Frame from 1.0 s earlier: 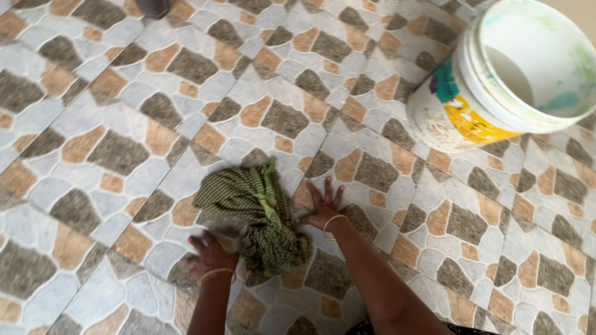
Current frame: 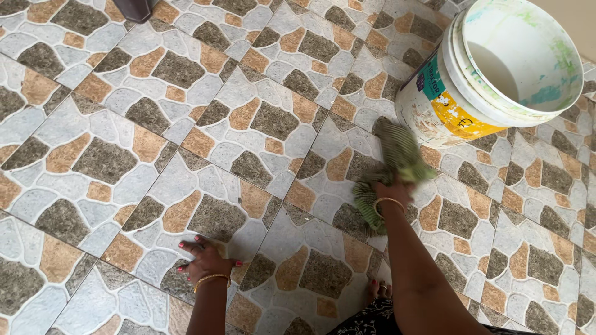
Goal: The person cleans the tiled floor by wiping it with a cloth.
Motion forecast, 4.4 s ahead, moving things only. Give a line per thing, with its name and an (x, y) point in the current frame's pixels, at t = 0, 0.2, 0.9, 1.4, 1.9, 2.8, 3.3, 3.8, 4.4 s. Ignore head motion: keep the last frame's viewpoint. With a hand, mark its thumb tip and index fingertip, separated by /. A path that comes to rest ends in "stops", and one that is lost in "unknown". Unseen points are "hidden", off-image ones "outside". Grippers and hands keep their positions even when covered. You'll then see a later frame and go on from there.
green checked cloth: (395, 173) (385, 183) (300, 170) (348, 181) (245, 198) (228, 210) (344, 141) (250, 201) (348, 151)
right hand: (368, 182)/(390, 168) (351, 184)/(378, 172) (306, 202)/(311, 174) (312, 204)/(336, 182) (267, 230)/(264, 205) (258, 256)/(236, 229) (325, 168)/(336, 143) (257, 256)/(249, 221) (329, 175)/(342, 155)

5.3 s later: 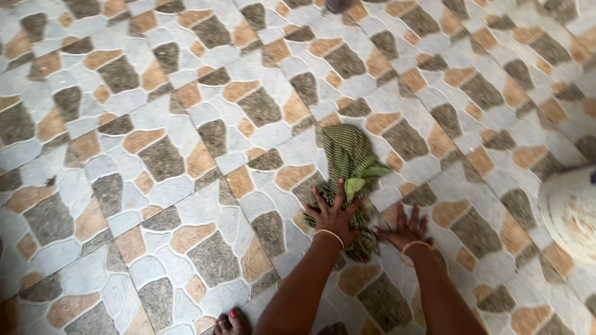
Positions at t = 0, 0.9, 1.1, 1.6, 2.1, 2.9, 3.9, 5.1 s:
green checked cloth: (347, 181) (150, 232) (242, 181) (304, 178) (141, 246) (297, 179) (334, 152) (460, 173)
left hand: (356, 235)/(355, 202) (206, 208)/(168, 219) (292, 216)/(266, 193) (291, 199)/(278, 181) (192, 217)/(158, 238) (277, 200)/(263, 186) (324, 209)/(307, 168) (330, 255)/(311, 201)
right hand: (373, 230)/(400, 203) (375, 222)/(400, 200) (376, 222)/(401, 200) (376, 222)/(401, 200) (374, 221)/(400, 198) (375, 222)/(402, 200) (376, 222)/(399, 200) (437, 202)/(467, 182)

